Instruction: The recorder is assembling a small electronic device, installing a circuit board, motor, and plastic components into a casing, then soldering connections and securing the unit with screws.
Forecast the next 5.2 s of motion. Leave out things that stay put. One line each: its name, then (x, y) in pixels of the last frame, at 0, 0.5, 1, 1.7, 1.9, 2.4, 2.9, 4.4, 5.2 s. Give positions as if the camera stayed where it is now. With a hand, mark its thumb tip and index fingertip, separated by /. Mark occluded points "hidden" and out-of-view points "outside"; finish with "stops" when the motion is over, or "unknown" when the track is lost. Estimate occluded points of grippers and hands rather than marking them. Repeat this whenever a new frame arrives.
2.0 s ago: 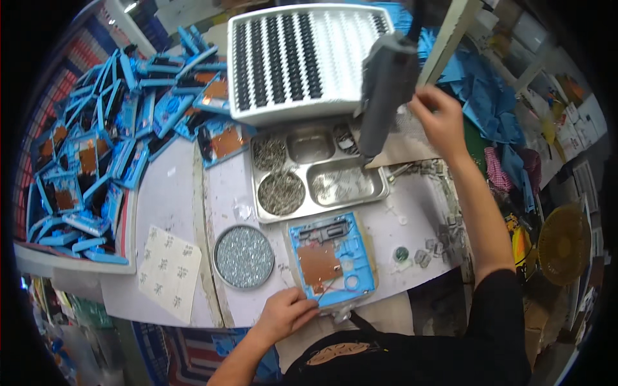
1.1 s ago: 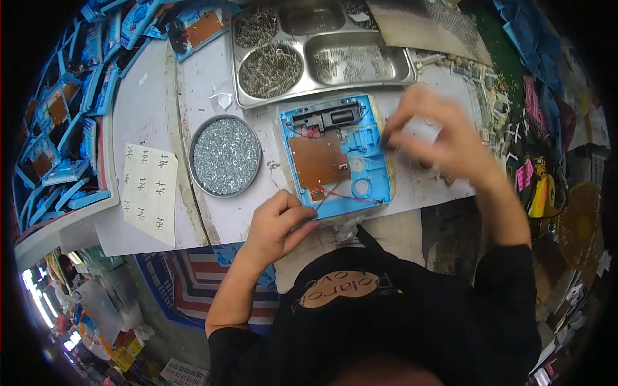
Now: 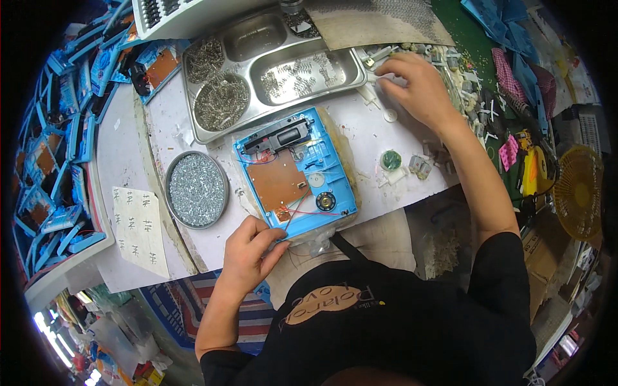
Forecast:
white plastic slider piece: hidden (404, 92) (409, 111) (358, 219) (357, 226) (417, 199) (356, 174) (323, 177) (325, 176)
small metal spring: hidden hidden hidden (335, 220) (342, 223) (404, 218) (331, 178) (306, 181) hidden
left hand: (285, 246)/(282, 234) (331, 79)/(326, 73) (299, 59)/(294, 51) (327, 226)/(335, 218) (337, 232)/(346, 225) (323, 176)/(319, 170) (294, 181)/(290, 175) (298, 183)/(291, 179) (293, 187)/(289, 179)
right hand: (386, 81)/(383, 72) (408, 97)/(406, 85) (399, 117)/(395, 101) (357, 231)/(353, 210) (356, 242)/(347, 225) (441, 197)/(404, 182) (368, 180)/(360, 161) (341, 182)/(329, 168) (449, 113)/(454, 107)

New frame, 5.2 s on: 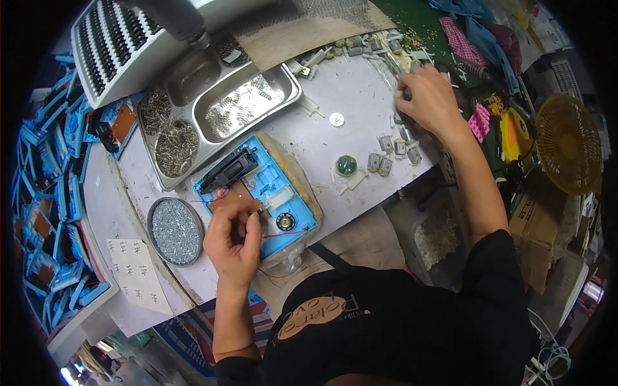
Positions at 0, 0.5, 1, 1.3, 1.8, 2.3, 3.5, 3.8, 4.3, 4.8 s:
small silver motor: (403, 95) (332, 176) (382, 152) (402, 155) (360, 151) (343, 163) (294, 237) (298, 239) (301, 225) (300, 152)
left hand: (253, 214)/(247, 209) (323, 167)/(323, 187) (312, 21)/(299, 21) (314, 18)/(301, 13) (349, 60)/(349, 50) (294, 239)/(293, 228) (290, 241)/(278, 236) (296, 243)/(285, 238) (294, 241)/(276, 230) (255, 188)/(251, 182)
right hand: (401, 98)/(406, 90) (340, 185)/(335, 159) (396, 157)/(396, 150) (417, 161)/(415, 158) (369, 161)/(347, 136) (361, 162)/(337, 146) (319, 234)/(295, 228) (324, 239)/(302, 236) (325, 222)/(305, 221) (313, 162)/(303, 141)

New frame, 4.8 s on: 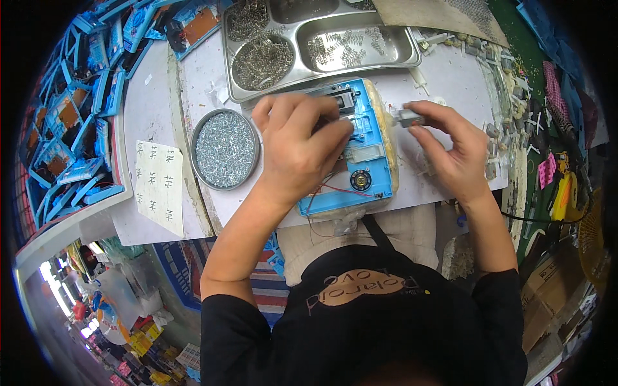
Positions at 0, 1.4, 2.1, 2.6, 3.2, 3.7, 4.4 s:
small silver motor: (409, 118) (367, 124) stops
black soldering iron: (564, 131) (570, 144) (386, 114) (385, 115) (467, 173) (456, 177) (446, 178)
left hand: (342, 133)/(345, 125) (349, 136)/(348, 130) (344, 134)/(342, 127) (345, 138)/(341, 132) (355, 138)/(354, 129) (354, 130)/(351, 122) (355, 129)/(351, 126)
right hand: (413, 133)/(414, 109) (587, 179)/(583, 162) (356, 136)/(353, 101) (357, 132)/(352, 98) (454, 171)/(459, 149) (439, 175)/(442, 154) (431, 175)/(434, 158)

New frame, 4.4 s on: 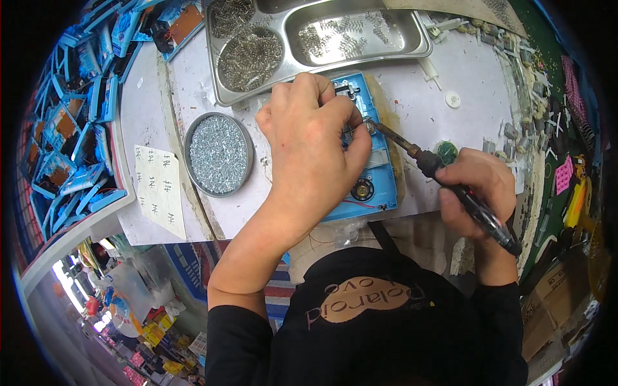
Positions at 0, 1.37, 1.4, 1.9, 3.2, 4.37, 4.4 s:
black soldering iron: (458, 189) (460, 184) (460, 184) (474, 181) (479, 181) (461, 195) (461, 194)
right hand: (441, 186)/(445, 170) (445, 184)/(443, 172) (446, 185)/(444, 172) (459, 186)/(460, 168) (462, 184)/(468, 166) (444, 194)/(446, 181) (445, 194)/(445, 181)

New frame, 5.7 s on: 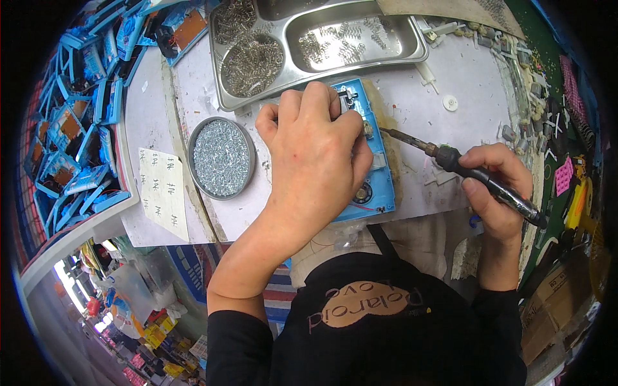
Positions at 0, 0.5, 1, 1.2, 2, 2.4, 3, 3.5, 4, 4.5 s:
black soldering iron: (475, 176) (476, 178) (477, 179) (487, 182) (470, 166) (422, 137) (354, 100) (380, 137) (422, 184) (410, 182)
left hand: (355, 143)/(351, 135) (355, 145)/(350, 137) (357, 145)/(351, 134) (281, 145)/(258, 116) (284, 148)/(276, 140) (313, 154)/(305, 149) (320, 137)/(320, 130) (321, 142)/(316, 138) (318, 136)/(311, 133) (317, 136)/(309, 135)
right hand: (464, 187)/(464, 158) (466, 190)/(468, 160) (464, 192)/(466, 164) (479, 194)/(481, 166) (462, 179)/(464, 149) (397, 167)/(401, 109) (333, 131)/(325, 70) (358, 165)/(365, 123) (404, 187)/(413, 166) (394, 180)/(394, 169)

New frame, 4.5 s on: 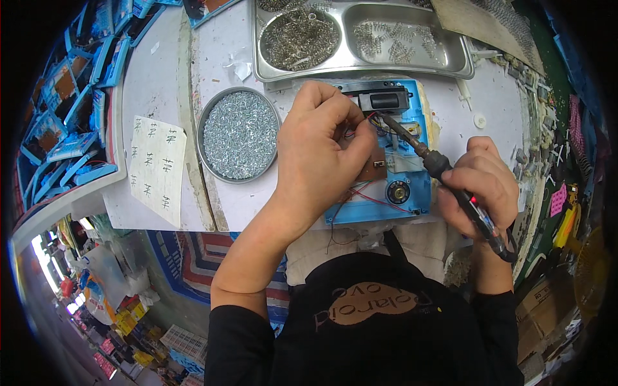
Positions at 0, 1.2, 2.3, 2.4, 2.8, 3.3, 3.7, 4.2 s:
black soldering iron: (457, 187) (459, 175) (505, 186) (511, 180) (505, 172) (434, 134) (505, 176) (487, 202)
left hand: (362, 127)/(355, 125) (363, 121)/(354, 123) (371, 144)/(363, 127) (400, 177)/(405, 157) (397, 160)/(399, 151) (392, 155)/(387, 151) (382, 171)/(389, 161) (379, 179)/(386, 172)
right hand: (437, 184)/(447, 173) (441, 176)/(452, 156) (500, 198)/(509, 173) (506, 190)/(514, 166) (490, 185)/(502, 155) (415, 148)/(422, 113) (493, 193)/(504, 162) (481, 212)/(476, 193)

